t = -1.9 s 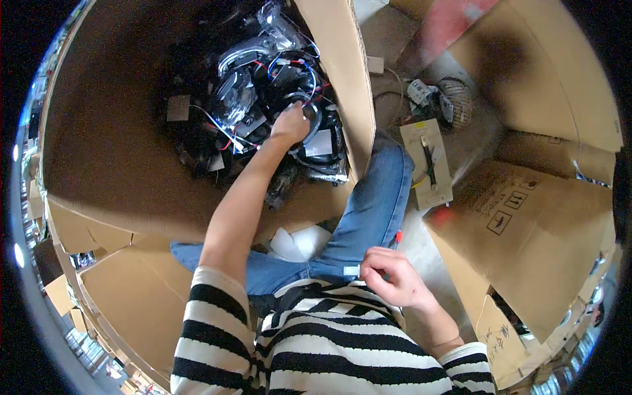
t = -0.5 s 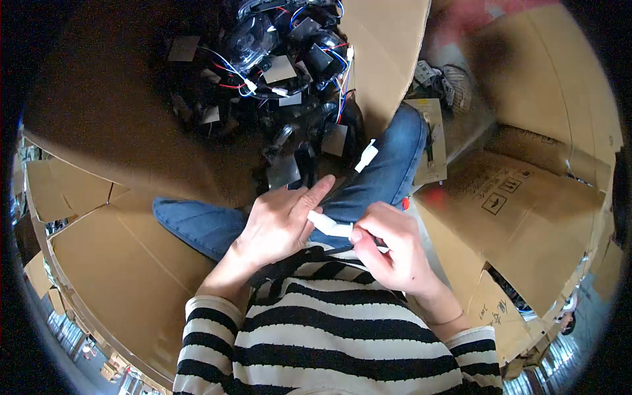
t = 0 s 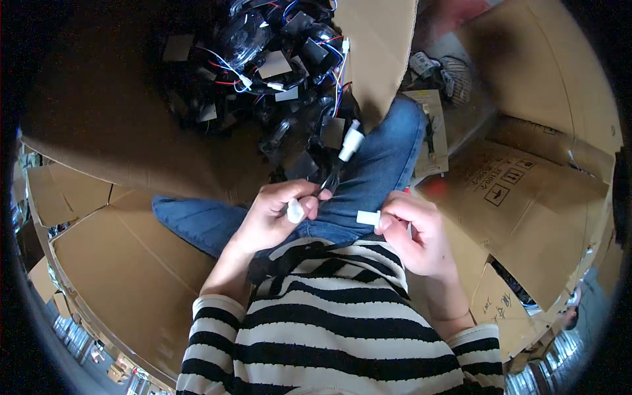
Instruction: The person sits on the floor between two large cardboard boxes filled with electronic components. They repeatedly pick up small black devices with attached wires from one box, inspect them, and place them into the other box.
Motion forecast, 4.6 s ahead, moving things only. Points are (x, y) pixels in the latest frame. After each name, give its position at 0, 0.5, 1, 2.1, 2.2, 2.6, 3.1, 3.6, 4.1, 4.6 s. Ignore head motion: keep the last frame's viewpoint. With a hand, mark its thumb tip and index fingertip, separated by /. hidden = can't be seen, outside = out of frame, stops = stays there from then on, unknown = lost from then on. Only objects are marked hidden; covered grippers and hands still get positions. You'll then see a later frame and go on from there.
white test connector with lead: (368, 218) (386, 228) (376, 230) (383, 223) (393, 222) (398, 226) (380, 212) (352, 225) (350, 230) (348, 234)
black lamp unit with wires: (338, 128) (338, 128) (338, 128) (338, 128) (338, 128) (338, 128) (337, 124) (331, 150) (321, 151) (285, 178)
left hand: (316, 204)/(325, 193) (300, 222)/(311, 216) (308, 217)/(317, 208) unknown
right hand: (380, 222)/(383, 226) (396, 231)/(399, 237) (388, 235)/(390, 239) (400, 225)/(399, 231) (401, 228)/(402, 232) (411, 228)/(411, 234) (396, 217)/(396, 222) (370, 227)/(373, 232) unknown

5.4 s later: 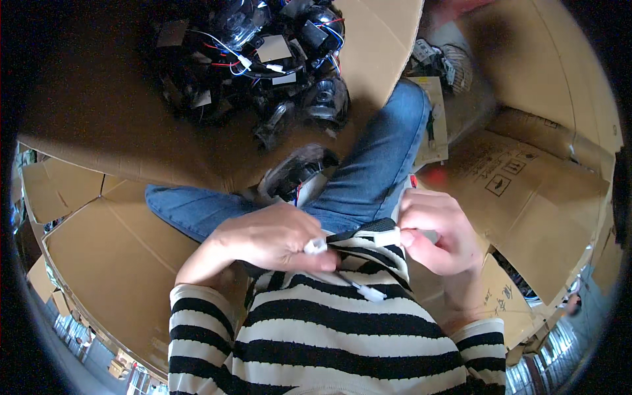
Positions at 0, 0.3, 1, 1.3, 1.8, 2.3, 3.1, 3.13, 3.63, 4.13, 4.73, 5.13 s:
white test connector with lead: (387, 238) (349, 265) (348, 260) (417, 229) (390, 239) (380, 241) (378, 219) (378, 221) (425, 215) (382, 241) (365, 225) (339, 197)
black lamp unit with wires: (297, 173) (310, 185) (317, 189) (314, 178) (318, 154) (329, 150) (311, 142) (311, 145) (314, 180) (72, 328) hidden hidden
left hand: (329, 266)/(309, 256) (330, 299)/(295, 273) (342, 288)/(327, 286) (324, 242)/(338, 233) (318, 220)/(328, 212) (323, 219)/(333, 206) (307, 217)/(320, 207) (307, 218)/(320, 209) (189, 279)/(188, 254) unknown
right hand: (398, 241)/(402, 240) (366, 258)/(370, 258) (364, 260)/(371, 252) (426, 230)/(425, 228) (404, 240)/(404, 244) (392, 242)/(390, 249) (391, 228)/(399, 228) (389, 229)/(398, 229) (429, 218)/(426, 227) (395, 240)/(396, 242) (380, 225)/(379, 231) (354, 199)/(355, 206)

